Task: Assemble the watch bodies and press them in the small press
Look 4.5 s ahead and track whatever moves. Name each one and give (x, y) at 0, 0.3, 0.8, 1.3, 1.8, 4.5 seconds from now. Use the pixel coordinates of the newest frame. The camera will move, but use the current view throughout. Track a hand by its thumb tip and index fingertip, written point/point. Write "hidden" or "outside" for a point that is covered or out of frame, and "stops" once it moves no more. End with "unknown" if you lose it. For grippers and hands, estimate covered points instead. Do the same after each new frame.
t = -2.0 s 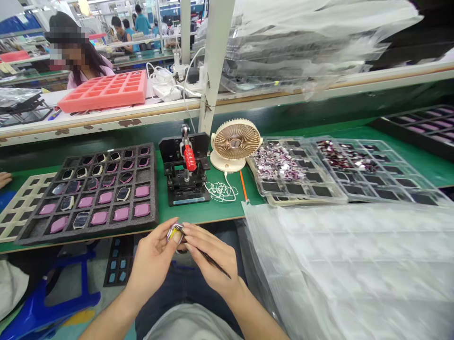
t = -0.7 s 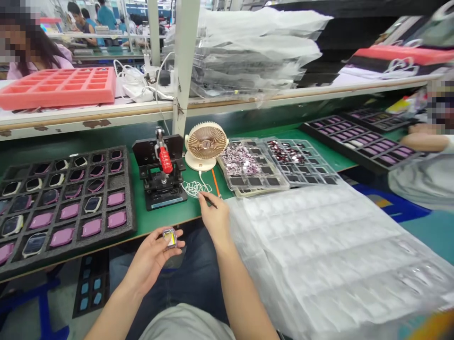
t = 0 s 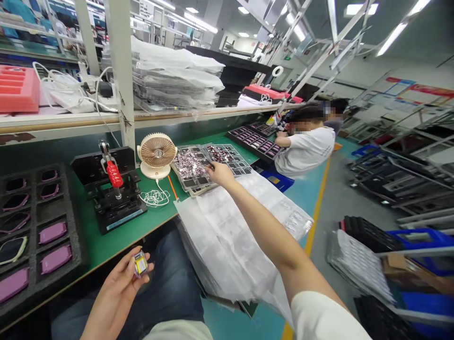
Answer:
black tweezers: (211, 167) (204, 168) (211, 164) (210, 168) (212, 168) (198, 258)
purple watch body: (140, 264) (138, 272) (147, 264) (148, 259) (145, 261) hidden
left hand: (137, 260)/(139, 247) (135, 269)/(135, 258) (144, 258)/(147, 250) (145, 254)/(147, 246) (142, 256)/(142, 244) unknown
right hand: (207, 169)/(208, 171) (200, 171)/(205, 170) (204, 165)/(207, 170) (205, 171)/(205, 172) (208, 172)/(208, 167) (188, 254)/(189, 255)

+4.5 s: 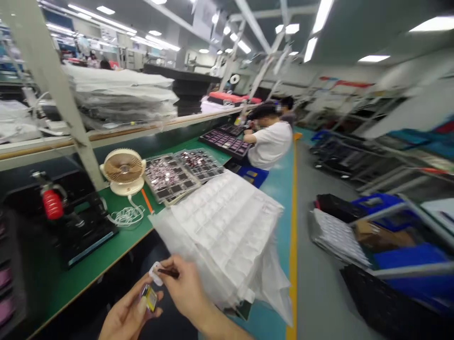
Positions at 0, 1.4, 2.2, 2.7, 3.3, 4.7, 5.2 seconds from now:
black tweezers: (168, 273) (130, 329) (122, 306) (130, 281) hidden (116, 240) (68, 209)
purple watch body: hidden (104, 305) (104, 306) (109, 306) (91, 248) hidden hidden
purple watch body: hidden hidden hidden hidden hidden (111, 231) outside
purple watch back cover: (156, 273) (105, 303) (104, 303) (109, 305) (91, 248) hidden hidden
right hand: (156, 271)/(160, 271) (119, 315)/(104, 305) (106, 311)/(115, 316) (108, 291)/(123, 304) (82, 213)/(78, 196) (110, 237)/(103, 227) outside

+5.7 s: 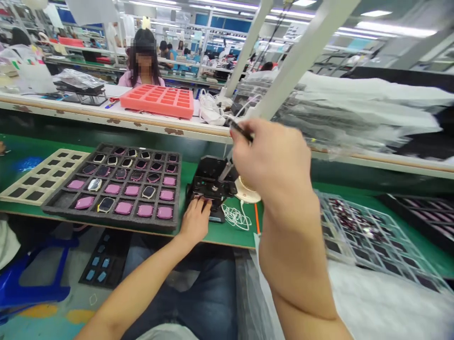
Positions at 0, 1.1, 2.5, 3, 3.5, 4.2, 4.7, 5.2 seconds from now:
black tweezers: (240, 130) (270, 239) (234, 257) (236, 266) (235, 288) (235, 290) (236, 300) (244, 292)
purple watch body: (152, 178) (153, 176) (192, 244) (195, 250) (200, 256) (201, 259) (201, 259) (201, 255)
left hand: (206, 213)/(212, 202) (165, 175)/(160, 172) (195, 236)/(198, 231) (204, 252)/(202, 238) (210, 255)/(206, 244) (211, 257)/(208, 245) (211, 257)/(207, 244) (205, 251)/(209, 248)
right hand: (229, 136)/(229, 139) (250, 223)/(241, 227) (229, 256)/(225, 256) (221, 262)/(220, 255) (213, 271)/(213, 262) (211, 271)/(214, 265) (210, 274)/(210, 269) (222, 273)/(226, 272)

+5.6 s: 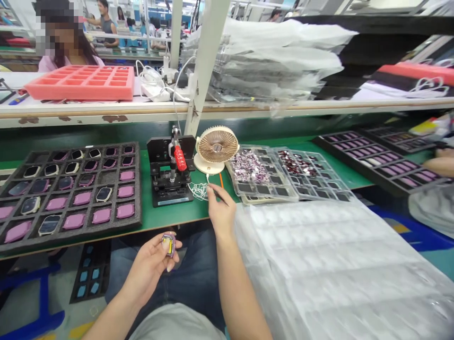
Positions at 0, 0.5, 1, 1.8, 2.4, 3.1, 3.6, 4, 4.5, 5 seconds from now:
black tweezers: (216, 194) (268, 247) (271, 172) (283, 170) (287, 174) (283, 173) (286, 175) (216, 228) (205, 251) (203, 271)
purple watch body: (168, 244) (169, 252) (177, 258) (183, 260) (184, 261) (185, 263) (185, 263) (204, 253) (194, 260) (186, 248)
left hand: (170, 240)/(175, 234) (175, 248)/(177, 242) (177, 254)/(180, 244) (181, 255)/(184, 244) (182, 256)/(186, 246) (182, 257)/(186, 248) (183, 259)/(187, 245) (206, 253)/(211, 240) (195, 258)/(202, 248) (178, 241)/(184, 234)
right hand: (212, 189)/(211, 188) (255, 228)/(240, 229) (265, 175)/(266, 175) (275, 169)/(274, 172) (273, 174)/(277, 177) (279, 176)/(278, 179) (274, 177)/(274, 177) (213, 231)/(213, 232) (209, 253)/(199, 244) (207, 271)/(195, 263)

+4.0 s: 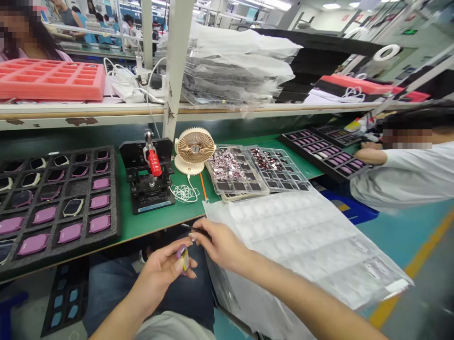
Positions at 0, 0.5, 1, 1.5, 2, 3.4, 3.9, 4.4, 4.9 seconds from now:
black tweezers: (195, 230) (185, 254) (182, 277) (167, 284) (177, 283) (410, 269) (203, 272) (188, 273) (168, 274)
purple watch body: (184, 257) (174, 267) (166, 255) (159, 254) (160, 260) hidden (181, 281) (144, 283) (140, 257)
purple watch back cover: hidden hidden hidden hidden hidden hidden (189, 266) (165, 270) (146, 256)
left hand: (185, 258)/(191, 242) (174, 264)/(182, 252) (157, 248)/(164, 239) (156, 258)/(157, 243) (154, 265)/(154, 250) unknown
right hand: (193, 232)/(193, 234) (190, 255)/(180, 248) (187, 275)/(174, 271) (174, 272)/(162, 266) (164, 273)/(162, 245) (396, 272)/(408, 278) (190, 268)/(189, 270) (168, 262)/(170, 265) (148, 269)/(145, 263)

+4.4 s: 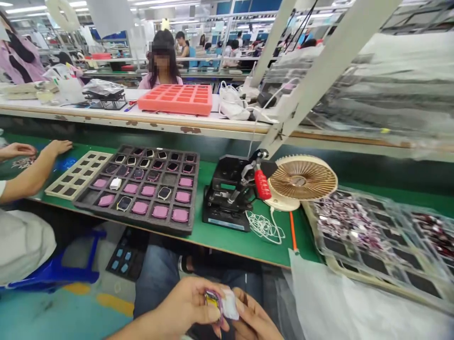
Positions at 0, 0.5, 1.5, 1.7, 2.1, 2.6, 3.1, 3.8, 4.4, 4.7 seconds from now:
black tweezers: (266, 334) (244, 316) (231, 300) (224, 314) (249, 277) (254, 250) (259, 223) (266, 240) (252, 190) (242, 154)
purple watch body: hidden hidden hidden hidden hidden hidden (235, 208) (260, 224) (169, 175) (171, 179)
purple watch body: (212, 302) (212, 271) (213, 278) (216, 283) (229, 275) (238, 227) (226, 234) (223, 201) hidden hidden
purple watch back cover: hidden hidden hidden hidden hidden hidden (235, 208) (260, 224) (169, 175) (171, 179)
purple watch back cover: (229, 304) (219, 275) (215, 277) (216, 283) (229, 274) (238, 227) (226, 234) (223, 201) hidden hidden
left hand: (223, 313)/(224, 296) (208, 271)/(209, 254) (213, 273)/(210, 261) (214, 278)/(212, 267) (222, 286)/(232, 269) (237, 232)/(242, 229) (225, 234)/(231, 231) (227, 211)/(236, 206) (229, 220)/(234, 208) (229, 219)/(235, 206)
right hand: (238, 298)/(234, 303) (219, 291)/(218, 282) (214, 290)/(217, 277) (217, 296)/(219, 308) (235, 273)/(234, 294) (271, 209)/(275, 189) (251, 210)/(243, 207) (261, 233)/(256, 215) (168, 179)/(169, 177) (227, 147)/(225, 147)

